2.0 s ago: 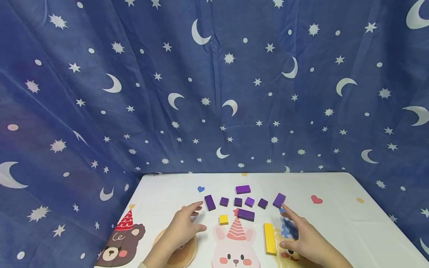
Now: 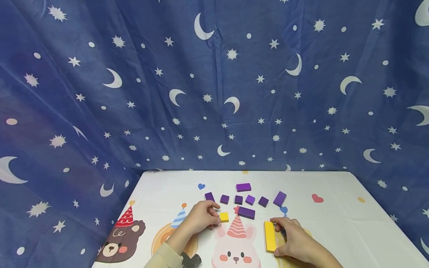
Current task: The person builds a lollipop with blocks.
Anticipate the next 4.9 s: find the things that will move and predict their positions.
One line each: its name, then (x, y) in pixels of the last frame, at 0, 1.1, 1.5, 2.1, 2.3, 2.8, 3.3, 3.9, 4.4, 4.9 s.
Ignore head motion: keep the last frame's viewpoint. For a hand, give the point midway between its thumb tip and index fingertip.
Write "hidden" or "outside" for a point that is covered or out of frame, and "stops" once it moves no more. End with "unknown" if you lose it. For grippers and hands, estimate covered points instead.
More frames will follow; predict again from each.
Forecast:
small yellow cube block: (224, 217) (225, 217) (225, 217) (224, 216) (224, 216) (228, 218) (231, 218) (235, 221) stops
long yellow block: (270, 236) (270, 236) (269, 236) (269, 235) (267, 234) (256, 235) (246, 241) (240, 246) stops
left hand: (220, 215) (222, 219) (222, 218) (221, 218) (221, 217) (224, 219) (229, 219) (232, 222) (234, 224) (235, 224)
right hand: (269, 237) (269, 237) (269, 237) (268, 236) (266, 235) (255, 236) (244, 242) (239, 247) stops

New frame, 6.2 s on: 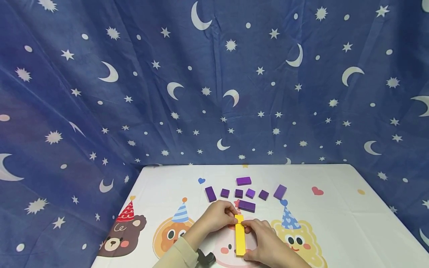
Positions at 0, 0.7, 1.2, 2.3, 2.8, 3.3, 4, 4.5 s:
right hand: (240, 242) (240, 241) (241, 242) (242, 239) (244, 233) stops

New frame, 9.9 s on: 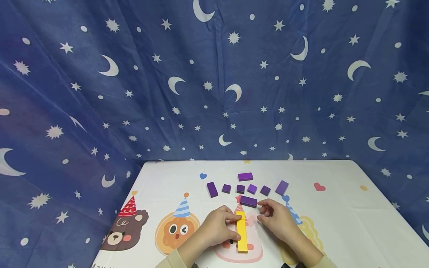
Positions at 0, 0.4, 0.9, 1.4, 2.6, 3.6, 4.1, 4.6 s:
purple rectangular block: (249, 202) (249, 202) (249, 202) (249, 202) (247, 201) (242, 205) stops
right hand: (257, 211) (258, 206) (257, 203) (255, 202) (252, 203) (247, 206) (245, 208) (245, 209)

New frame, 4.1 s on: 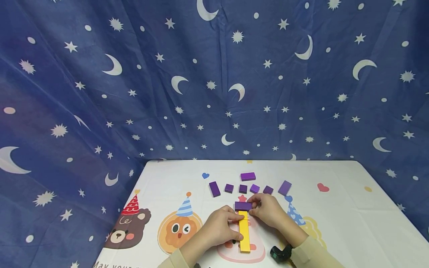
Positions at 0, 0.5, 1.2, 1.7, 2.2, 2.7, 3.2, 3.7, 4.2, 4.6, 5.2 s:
left hand: (243, 228) (244, 227) (243, 227) (243, 227) (243, 227) (243, 226) (243, 224) (241, 219) stops

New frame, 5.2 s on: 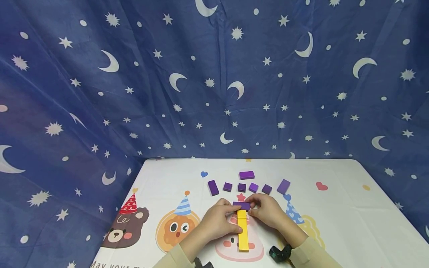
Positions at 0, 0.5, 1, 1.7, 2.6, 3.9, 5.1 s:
right hand: (246, 208) (246, 208) (245, 208) (247, 205) (255, 193) (269, 191) (269, 192)

